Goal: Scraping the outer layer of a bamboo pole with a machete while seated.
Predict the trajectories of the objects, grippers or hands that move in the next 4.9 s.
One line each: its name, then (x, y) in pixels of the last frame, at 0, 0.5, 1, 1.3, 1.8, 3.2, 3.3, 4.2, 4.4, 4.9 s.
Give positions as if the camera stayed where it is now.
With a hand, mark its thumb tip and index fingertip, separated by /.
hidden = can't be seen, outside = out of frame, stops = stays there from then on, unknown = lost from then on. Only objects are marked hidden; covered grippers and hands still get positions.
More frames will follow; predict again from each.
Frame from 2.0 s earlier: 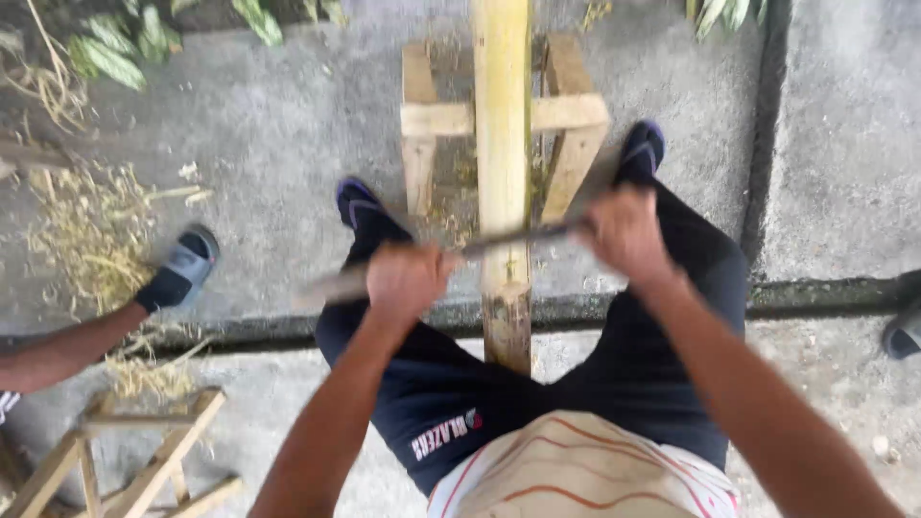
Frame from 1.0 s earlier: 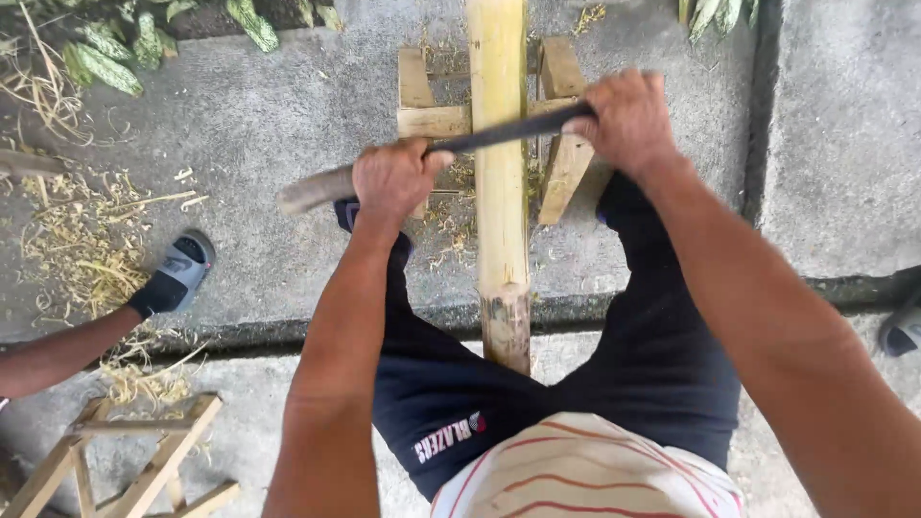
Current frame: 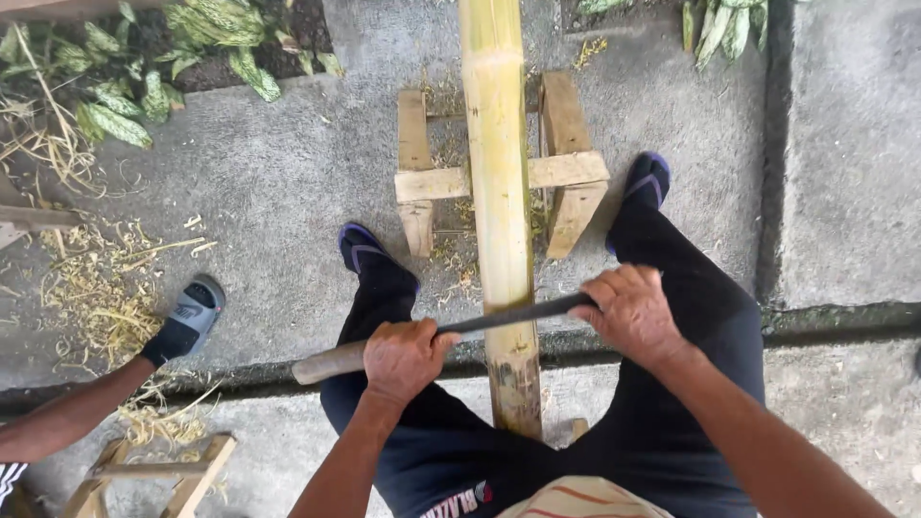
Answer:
machete with wooden handle: (482, 322) (473, 93) (470, 335) (468, 246) (478, 306) (479, 287) (484, 336) (483, 312) (479, 314) (485, 326)
left hand: (458, 336)/(428, 344) (450, 105)/(415, 121) (452, 345)/(422, 352) (440, 262)/(407, 271) (447, 312)/(417, 321) (465, 301)/(429, 308) (475, 332)/(444, 334) (463, 324)/(437, 328) (470, 329)/(438, 332) (467, 339)/(445, 334)
right hand: (570, 316)/(586, 290) (570, 87)/(597, 63) (563, 327)/(583, 308) (556, 242)/(578, 216) (562, 303)/(578, 276) (574, 267)/(595, 246) (583, 312)/(603, 291) (578, 297)/(599, 277) (578, 308)/(598, 282) (589, 317)/(599, 278)

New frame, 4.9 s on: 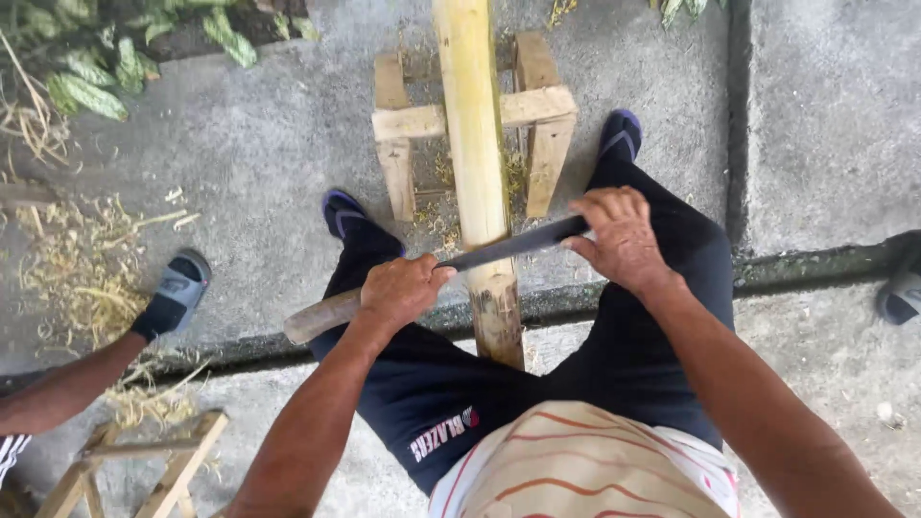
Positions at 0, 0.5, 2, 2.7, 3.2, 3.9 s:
machete with wooden handle: (468, 259) (470, 238) (484, 300) (485, 291) (484, 287) (476, 222)
left hand: (451, 271)/(429, 272) (443, 254)/(422, 263) (479, 286)/(459, 293) (499, 302)/(469, 300) (479, 290)/(461, 295) (459, 243)/(437, 249)
right hand: (566, 245)/(574, 206) (747, 224)/(761, 210) (753, 219)/(761, 206) (749, 213)/(758, 201) (744, 218)/(750, 206) (733, 217)/(744, 207)

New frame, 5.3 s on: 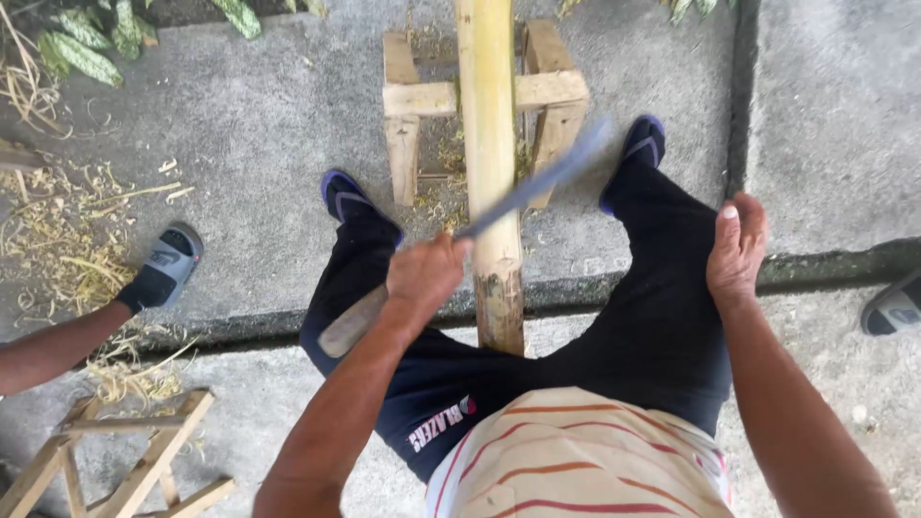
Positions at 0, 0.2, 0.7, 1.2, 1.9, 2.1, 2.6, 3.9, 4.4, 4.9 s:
machete with wooden handle: (472, 230) (468, 234) (481, 248) (487, 269) (488, 222) (490, 246) (484, 240) (487, 260) (483, 194) (468, 269)
left hand: (467, 236)/(444, 247) (473, 253)/(447, 261) (480, 269)/(464, 274) (485, 278)/(470, 283) (474, 241)/(453, 247) (481, 261)/(461, 257) (466, 245)/(438, 255) (471, 264)/(441, 266) (470, 222)/(440, 230) (426, 349)/(408, 298)
right hand: (731, 212)/(738, 202) (733, 211)/(742, 200) (693, 263)/(702, 197) (618, 265)/(636, 231) (621, 268)/(635, 240) (576, 249)/(586, 207) (558, 255)/(570, 225) (560, 262)/(574, 232) (562, 215)/(575, 193) (551, 228)/(549, 199)

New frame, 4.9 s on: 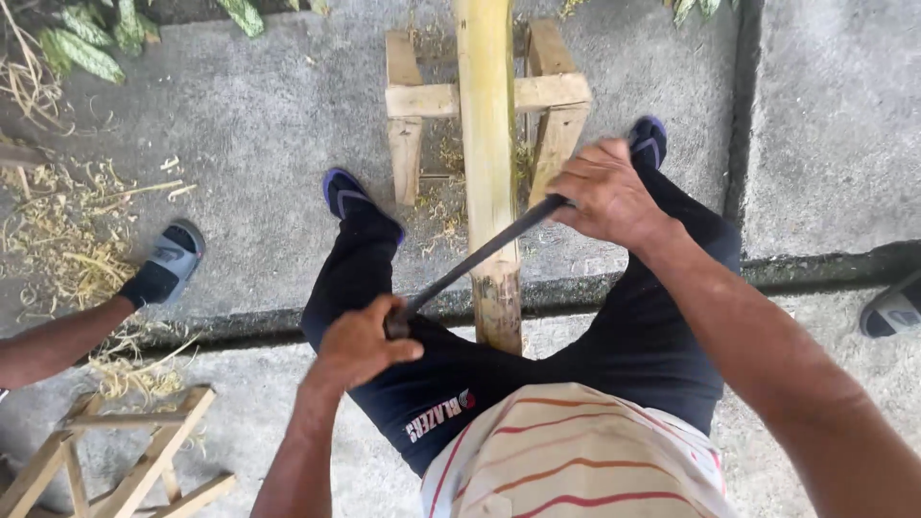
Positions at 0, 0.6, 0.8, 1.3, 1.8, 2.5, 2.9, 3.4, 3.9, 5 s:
machete with wooden handle: (468, 265) (358, 257) (355, 258) (345, 252) (350, 260) (361, 258) (367, 249) (367, 263) (371, 275) (355, 173)
left hand: (425, 345)/(407, 294) (398, 343)/(390, 339) (398, 342)/(390, 338) (390, 324)/(383, 324) (392, 331)/(386, 329) (400, 323)/(395, 327) (404, 313)/(396, 317) (405, 320)/(399, 321) (409, 326)/(404, 327) (421, 240)/(411, 242)
right hand: (551, 224)/(549, 194) (476, 278)/(472, 236) (493, 330)/(482, 286) (513, 297)/(505, 263) (573, 300)/(575, 299) (470, 127)/(464, 77) (467, 51)/outside (459, 181)/(462, 154) (451, 311)/(471, 303) (480, 281)/(513, 236)

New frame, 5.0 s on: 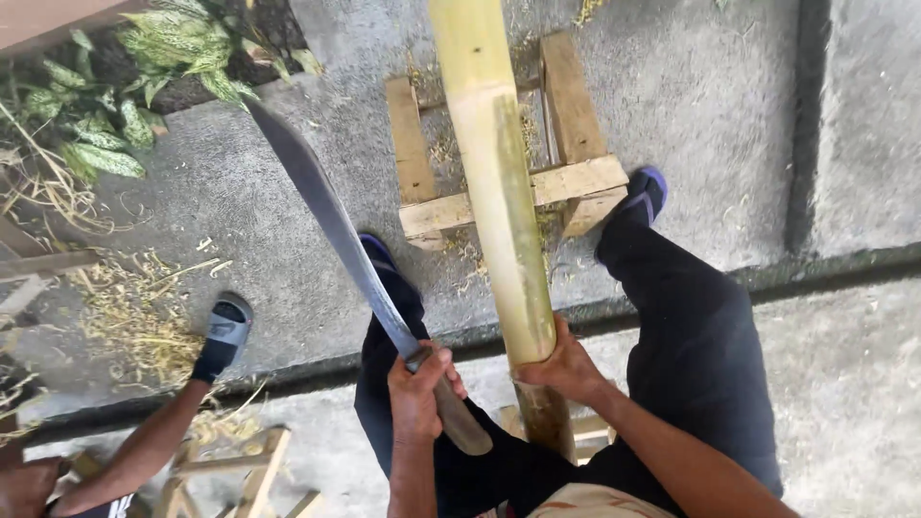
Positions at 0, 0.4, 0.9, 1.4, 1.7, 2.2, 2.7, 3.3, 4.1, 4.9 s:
machete with wooden handle: (371, 288) (434, 261) (458, 277) (472, 302) (471, 307) (476, 299) (471, 305) (476, 310) (490, 319) (462, 156)
bamboo pole: (497, 176) (510, 166) (521, 171) (542, 201) (542, 198) (547, 192) (539, 195) (513, 200) stops
left hand: (447, 352)/(437, 350) (488, 338)/(472, 335) (478, 327)/(482, 337) (494, 342)/(487, 327) (490, 332)/(485, 325) (500, 345)/(499, 332) (496, 347)/(496, 346) (501, 349)/(498, 348) (508, 350)/(508, 356) (446, 178)/(430, 206)
right hand: (514, 376)/(545, 311) (527, 359)/(577, 303) (536, 373)/(589, 316) (557, 396)/(604, 341) (551, 394)/(601, 335) (547, 389)/(595, 331) (563, 392)/(578, 339) (609, 380)/(612, 359) outside (562, 94)/(559, 10)

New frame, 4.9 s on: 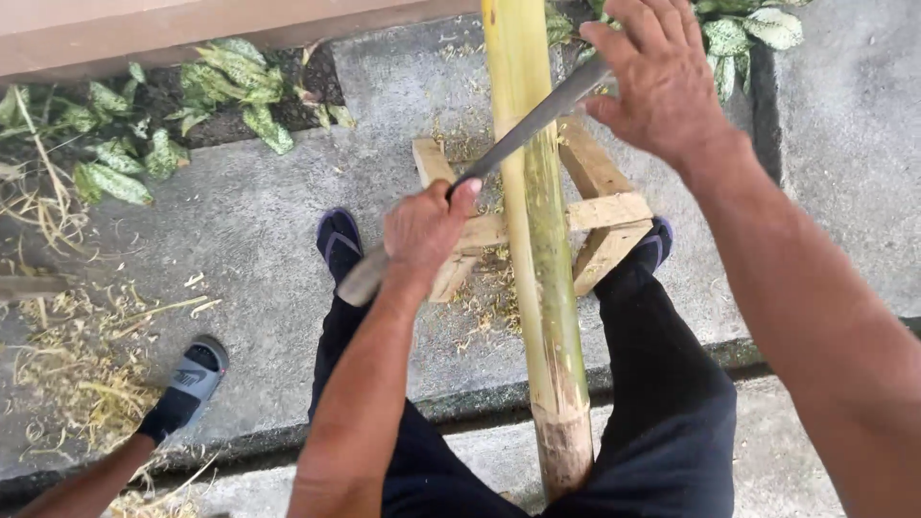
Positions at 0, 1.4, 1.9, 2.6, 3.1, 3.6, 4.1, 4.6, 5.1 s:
machete with wooden handle: (489, 158) (484, 122) (509, 220) (530, 338) (495, 112) (499, 137) (532, 332) (521, 237) (528, 328)
left hand: (473, 179)/(451, 208) (474, 132)/(444, 144) (488, 236)/(461, 242) (514, 351)/(480, 352) (471, 128)/(438, 141) (477, 154)/(444, 167) (514, 346)/(479, 354) (506, 262)/(472, 269) (503, 342)/(470, 349)
right hand: (587, 105)/(592, 28) (578, 118)/(603, 99) (583, 213)/(620, 184) (609, 329)/(633, 301) (580, 109)/(618, 77) (580, 131)/(620, 104) (607, 329)/(638, 300) (598, 234)/(633, 208) (602, 322)/(630, 288)

